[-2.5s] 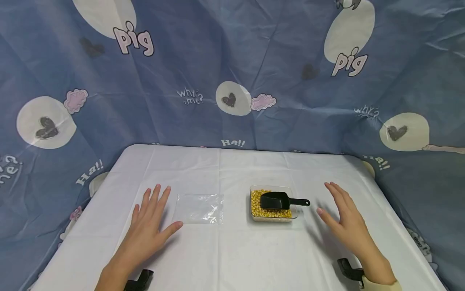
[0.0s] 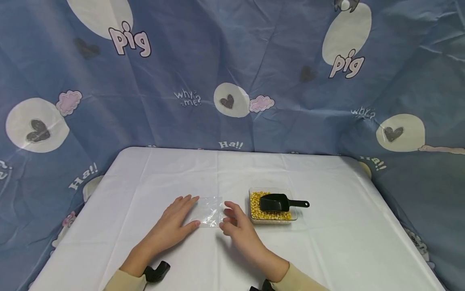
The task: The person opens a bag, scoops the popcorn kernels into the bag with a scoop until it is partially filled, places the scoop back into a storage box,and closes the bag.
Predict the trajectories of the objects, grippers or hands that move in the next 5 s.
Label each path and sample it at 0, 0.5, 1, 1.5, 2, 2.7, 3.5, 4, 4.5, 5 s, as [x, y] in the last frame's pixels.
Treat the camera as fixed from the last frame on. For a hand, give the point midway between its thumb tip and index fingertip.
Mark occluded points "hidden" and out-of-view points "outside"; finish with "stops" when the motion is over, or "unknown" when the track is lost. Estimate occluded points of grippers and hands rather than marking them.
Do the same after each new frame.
clear plastic zip bag: [206, 212] [204, 216] [205, 217] [206, 220] [209, 218] [210, 222] [212, 221] [212, 223] stops
left hand: [195, 210] [194, 212] [195, 214] [199, 218] [202, 216] [204, 222] [208, 228] [206, 229] [208, 234] [207, 234]
right hand: [218, 212] [219, 211] [217, 215] [211, 224] [211, 225] [208, 228] [206, 236] [205, 240] stops

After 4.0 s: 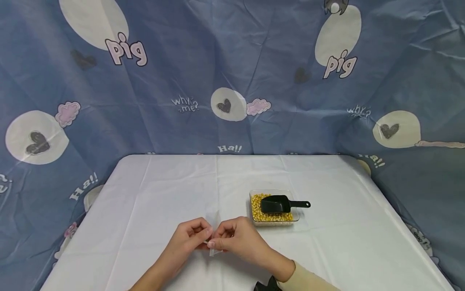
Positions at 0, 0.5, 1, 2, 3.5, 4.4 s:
left hand: [208, 233] [210, 238] [209, 238] [208, 236] [198, 235] [187, 232]
right hand: [207, 244] [205, 247] [206, 246] [210, 241] [216, 235] [226, 226]

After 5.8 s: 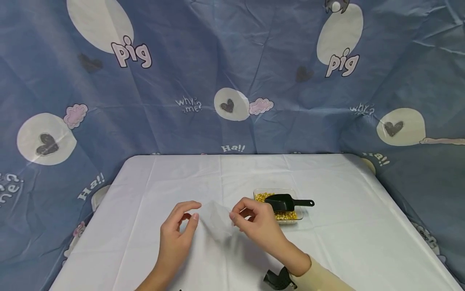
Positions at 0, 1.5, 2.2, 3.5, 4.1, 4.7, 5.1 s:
clear plastic zip bag: [217, 221] [215, 234] [212, 231] [197, 221] [199, 220] [210, 212] [212, 221]
black plastic scoop: [285, 203] [285, 203] [285, 203] [287, 204] [287, 204] [290, 204] [297, 203]
left hand: [195, 211] [203, 218] [197, 214] [185, 204] [183, 201] [191, 193] [195, 199]
right hand: [226, 217] [224, 217] [248, 200] [301, 202] [299, 208] [299, 205] [305, 200]

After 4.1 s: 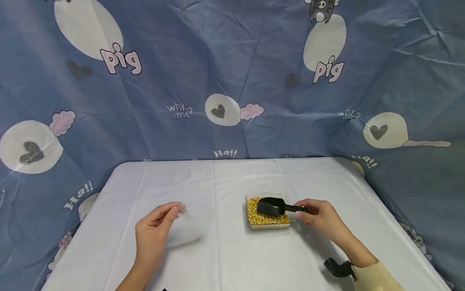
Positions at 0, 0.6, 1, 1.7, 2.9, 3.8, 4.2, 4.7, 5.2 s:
clear plastic zip bag: [190, 226] [201, 217] [203, 226] [199, 219] [198, 221] [199, 221] [199, 222] [199, 223] [200, 233]
black plastic scoop: [277, 207] [279, 206] [286, 205] [295, 202] [286, 208] [284, 208] [283, 207] [276, 204] [259, 205]
scoopful of yellow popcorn kernels: hidden hidden hidden hidden hidden [271, 208] [270, 207] [262, 204] [248, 205]
left hand: [174, 207] [182, 198] [186, 205] [181, 204] [180, 205] [181, 206] stops
right hand: [290, 211] [291, 208] [296, 202] [301, 194] [294, 202] [295, 206] [295, 205] [288, 202] [273, 199]

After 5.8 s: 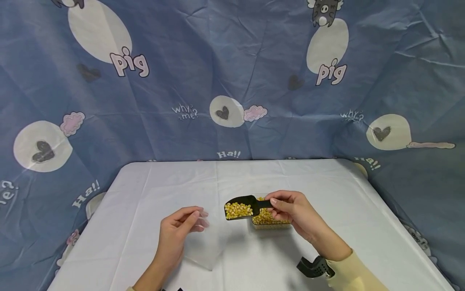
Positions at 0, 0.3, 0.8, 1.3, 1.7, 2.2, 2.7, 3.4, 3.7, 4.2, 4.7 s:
clear plastic zip bag: [206, 244] [207, 249] [207, 249] [204, 247] [204, 248] [204, 247] [203, 245] [211, 233] [211, 230] [216, 226] [214, 226]
black plastic scoop: [246, 206] [242, 211] [238, 218] [233, 219] [232, 219] [228, 220] [227, 222] [227, 216] [221, 211] [224, 205] [222, 207]
scoopful of yellow popcorn kernels: [238, 210] [233, 216] [229, 223] [225, 224] [224, 225] [218, 229] [210, 240] [211, 239] [208, 239] [218, 234] [214, 238]
left hand: [196, 211] [199, 214] [200, 214] [201, 215] [201, 215] [201, 215] [202, 213] [206, 207] [202, 206] [206, 200] [198, 205]
right hand: [263, 200] [257, 204] [253, 207] [245, 208] [243, 207] [236, 209] [233, 211] [234, 204] [227, 202] [225, 190] [223, 194]

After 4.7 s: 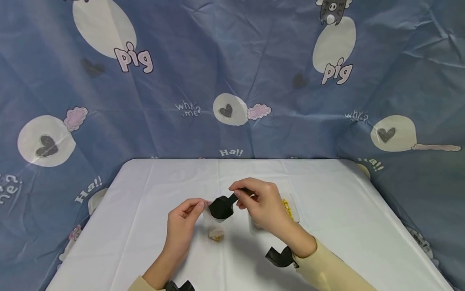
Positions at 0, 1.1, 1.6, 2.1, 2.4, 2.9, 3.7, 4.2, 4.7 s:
black plastic scoop: [225, 205] [249, 194] [273, 202] [288, 207] [290, 208] stops
left hand: [201, 203] [191, 207] [191, 207] [192, 205] [197, 207] [199, 213] [205, 220] [194, 209] [201, 214]
right hand: [227, 193] [262, 182] [287, 190] [302, 195] [305, 197] stops

